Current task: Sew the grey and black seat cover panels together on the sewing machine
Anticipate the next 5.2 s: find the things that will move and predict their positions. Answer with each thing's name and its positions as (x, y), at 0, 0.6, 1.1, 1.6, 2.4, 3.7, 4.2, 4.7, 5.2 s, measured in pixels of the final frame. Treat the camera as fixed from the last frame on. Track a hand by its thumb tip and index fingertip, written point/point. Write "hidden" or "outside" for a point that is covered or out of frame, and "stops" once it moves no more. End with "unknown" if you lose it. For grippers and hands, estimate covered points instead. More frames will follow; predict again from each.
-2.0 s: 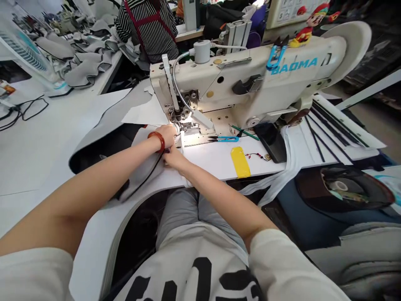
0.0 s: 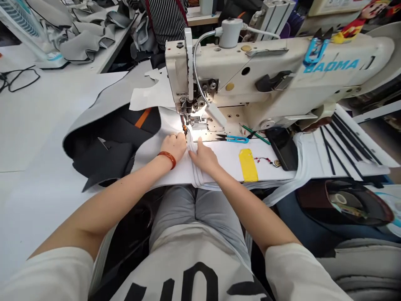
grey and black seat cover with orange stripe: (122, 130) (124, 130) (123, 126) (124, 124) (127, 123) (126, 124) (133, 118) (140, 112) (131, 117)
long white fabric strip: (196, 171) (199, 173) (200, 170) (200, 169) (201, 172) (197, 173) (196, 172) (184, 167) (275, 186)
blue thread snips: (234, 139) (234, 139) (234, 139) (234, 139) (234, 139) (234, 139) (221, 141) (190, 136) (229, 136)
left hand: (180, 142)/(182, 141) (187, 143)/(187, 143) (187, 140)/(188, 133) (180, 144)/(186, 138) (186, 134)/(186, 135) (186, 140)/(187, 141) (186, 136)/(191, 139) (185, 138)/(187, 140) (170, 143)/(181, 139)
right hand: (191, 152)/(198, 140) (193, 147)/(187, 136) (191, 141)/(192, 127) (192, 141)/(193, 131) (191, 141)/(188, 133) (188, 141)/(187, 130) (228, 140)/(220, 141) (188, 138)/(188, 134) (202, 137)/(192, 128)

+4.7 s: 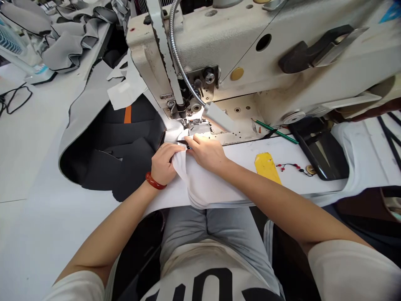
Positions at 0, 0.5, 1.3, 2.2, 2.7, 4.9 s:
long white fabric strip: (187, 180) (307, 210) stops
blue thread snips: (188, 145) (241, 138) stops
left hand: (181, 151)/(185, 152) (165, 156)/(178, 150) (181, 145)/(187, 147) (179, 146)/(185, 142) (107, 130)/(100, 122) (64, 180)/(63, 177)
right hand: (186, 148)/(186, 141) (203, 145)/(190, 134) (189, 139)/(187, 138) (187, 142)/(186, 139) (161, 156)/(152, 151) unknown

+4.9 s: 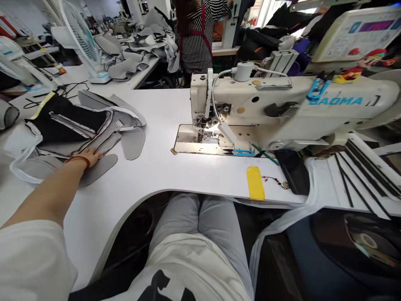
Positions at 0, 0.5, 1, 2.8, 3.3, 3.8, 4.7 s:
green pen: (265, 154) (265, 154) hidden (277, 177) (264, 162) stops
grey and black seat cover with white edging: (78, 130) (70, 133) (94, 133) (94, 133) (94, 133) (94, 133) hidden
black panel with grey backing and holes: hidden hidden (138, 72) (150, 139) (116, 178) (76, 226) (148, 205)
left hand: (104, 151)/(100, 150) (97, 147)/(87, 150) (197, 220)/(212, 227) (176, 170)/(177, 169) unknown

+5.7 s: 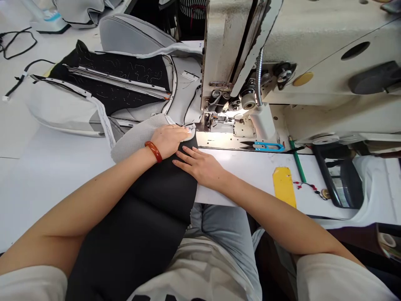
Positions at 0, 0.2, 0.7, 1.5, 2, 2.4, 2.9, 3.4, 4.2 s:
grey and black seat cover with white edging: (116, 88) (112, 86) (114, 85) (129, 87) (141, 92) (152, 89) (146, 89) (147, 88) (140, 85)
black panel with grey backing and holes: (144, 222) (144, 223) (150, 217) (160, 211) (174, 212) (173, 210) (167, 208) (167, 209) (170, 207)
left hand: (179, 138)/(190, 136) (183, 144)/(189, 140) (190, 129)/(195, 126) (195, 126)/(198, 124) (203, 119)/(202, 114) (206, 135)/(204, 127) (198, 135)/(207, 132) (200, 133)/(207, 131) (201, 132)/(209, 131)
right hand: (186, 166)/(174, 162) (189, 160)/(182, 157) (192, 150)/(186, 145) (200, 151)/(190, 145) (211, 145)/(201, 142) (213, 152)/(204, 146) (204, 159)/(195, 156) (204, 157)/(196, 153) (237, 138)/(229, 122)

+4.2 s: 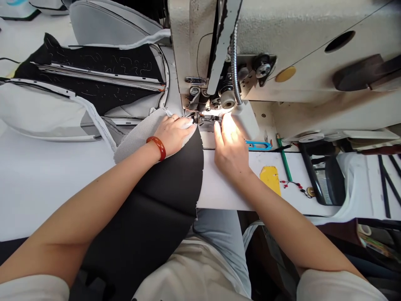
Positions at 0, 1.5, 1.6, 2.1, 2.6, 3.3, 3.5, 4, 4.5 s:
grey and black seat cover with white edging: (100, 82) (104, 81) (106, 81) (108, 81) (103, 78) (108, 79) (112, 78) (110, 73) (106, 69)
black panel with grey backing and holes: (154, 213) (130, 233) (128, 231) (121, 236) (110, 241) (139, 225) (147, 221) (152, 211) (136, 215)
left hand: (185, 133)/(194, 131) (181, 144)/(188, 139) (184, 142)/(189, 137) (188, 137)/(192, 134) (185, 136)/(191, 135) (183, 139)/(195, 138) (183, 134)/(193, 136) (183, 123)/(191, 129) (195, 127)/(191, 130)
right hand: (222, 139)/(214, 121) (177, 208)/(165, 196) (173, 204)/(161, 193) (158, 204)/(148, 188) (164, 196)/(148, 182) (187, 189)/(169, 185) (194, 177)/(174, 176) (205, 162)/(182, 161) (187, 152)/(174, 145)

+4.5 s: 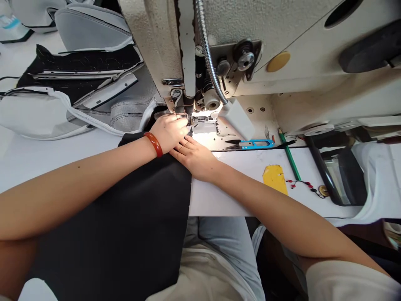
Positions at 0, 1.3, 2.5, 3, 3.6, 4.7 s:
grey and black seat cover with white edging: (85, 81) (21, 148) outside outside (22, 137) (31, 138)
black panel with grey backing and holes: (132, 230) (116, 259) (141, 234) (134, 235) (141, 234) (145, 234)
left hand: (188, 130)/(185, 133) (1, 210)/outside (183, 135)/(180, 128) (173, 128)/(176, 126) (172, 125)/(181, 128) (181, 132)/(185, 131)
right hand: (182, 158)/(168, 151) (180, 172)/(165, 157) (190, 132)/(185, 129) (188, 130)/(186, 130) (195, 154)/(184, 141) (192, 150)/(187, 149)

